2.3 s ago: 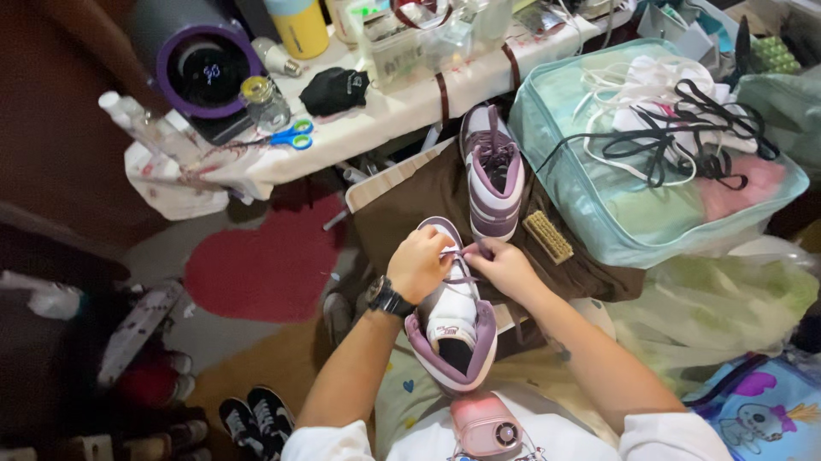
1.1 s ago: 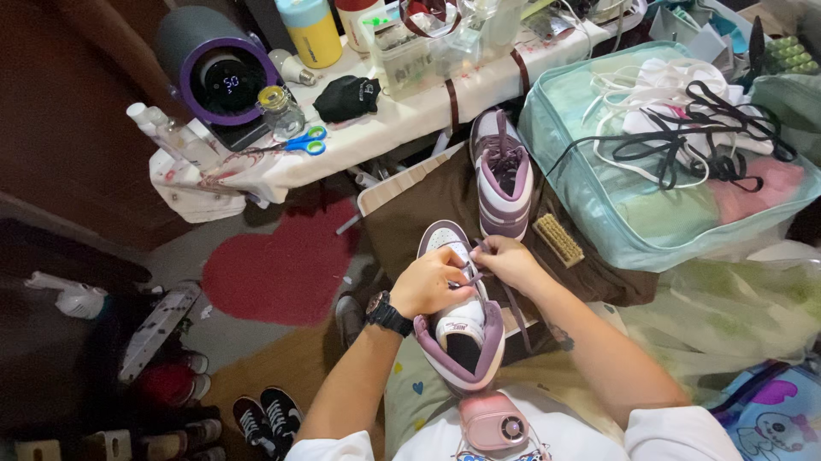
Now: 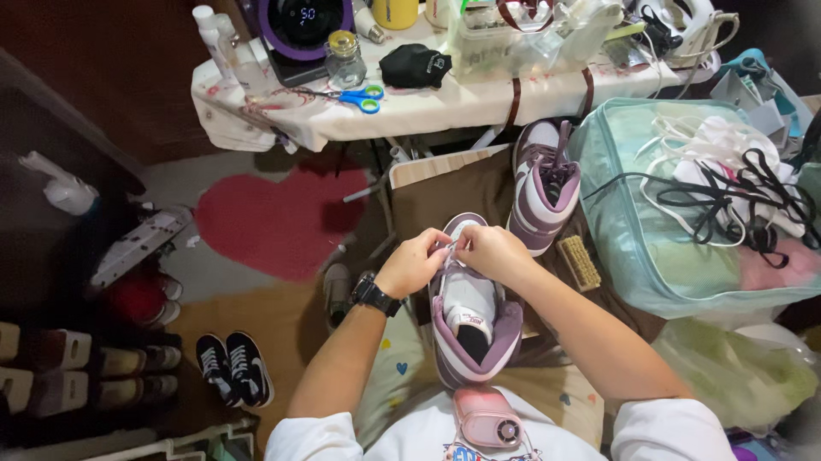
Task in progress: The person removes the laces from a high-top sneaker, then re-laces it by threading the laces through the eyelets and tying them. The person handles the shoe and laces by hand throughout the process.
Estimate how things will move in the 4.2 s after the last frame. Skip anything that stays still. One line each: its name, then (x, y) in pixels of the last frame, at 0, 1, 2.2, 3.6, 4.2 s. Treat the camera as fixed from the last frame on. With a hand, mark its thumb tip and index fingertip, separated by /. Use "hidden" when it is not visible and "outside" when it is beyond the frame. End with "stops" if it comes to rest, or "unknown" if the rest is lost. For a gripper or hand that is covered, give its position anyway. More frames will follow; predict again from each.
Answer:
purple shoelace: (452, 254) (461, 272) (474, 271) (473, 287) (475, 253)
left hand: (445, 252)/(446, 242) (451, 261)/(440, 251) (449, 272)/(460, 269) (456, 281)/(463, 281) (472, 252)/(477, 246)
right hand: (454, 256)/(463, 252) (467, 296)/(481, 293) (493, 272)/(480, 261) (490, 287)/(486, 284) (479, 255)/(480, 252)

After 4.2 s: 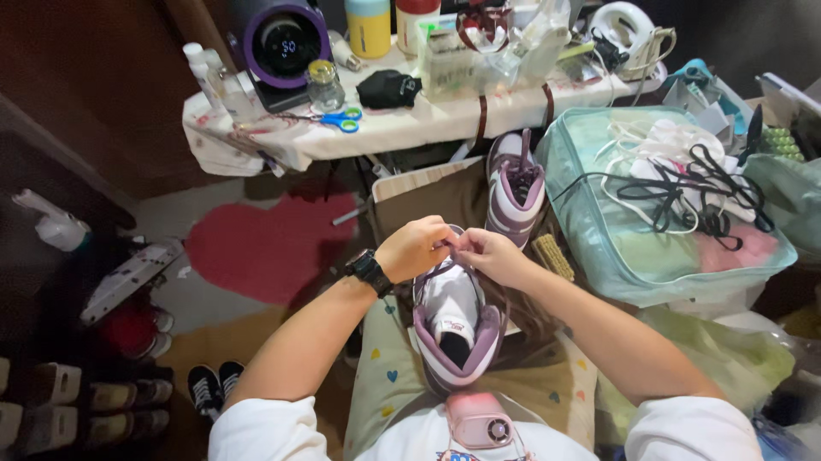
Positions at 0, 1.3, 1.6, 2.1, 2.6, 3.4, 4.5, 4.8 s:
purple shoelace: (452, 254) (451, 217) (453, 233) (458, 246) (462, 264) (454, 241) (448, 236) (444, 244)
left hand: (447, 251)/(452, 245) (455, 242)/(459, 239) (454, 237)/(455, 239) (455, 241)/(462, 230) (458, 255)/(465, 251) (447, 236)/(464, 219) (448, 234)/(468, 219) (438, 240)/(472, 223)
right hand: (457, 256)/(458, 253) (441, 194)/(434, 192) (457, 216)/(448, 188) (455, 248)/(448, 250) (457, 252)/(452, 254) (453, 237)/(449, 241) (448, 232)/(445, 241) (444, 238)/(446, 245)

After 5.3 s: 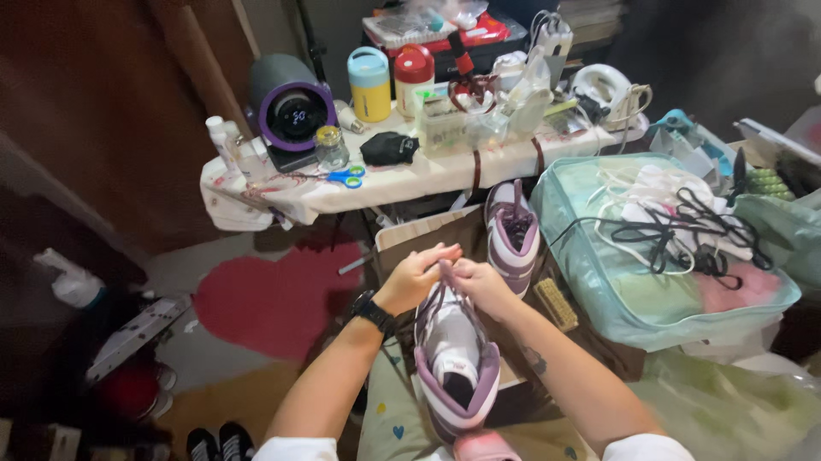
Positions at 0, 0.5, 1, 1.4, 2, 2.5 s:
purple shoelace: (445, 274) (449, 274) (454, 262) (472, 267) (467, 265) (475, 265)
left hand: (443, 269)/(456, 255) (443, 270)/(458, 266) (451, 256)/(467, 258) (454, 260)/(468, 259) (462, 253)/(473, 250) (473, 256)/(483, 257)
right hand: (448, 278)/(446, 286) (447, 274)/(441, 279) (445, 281)/(445, 283) (450, 275)/(451, 254) (457, 287)/(449, 267) (454, 272)/(447, 250)

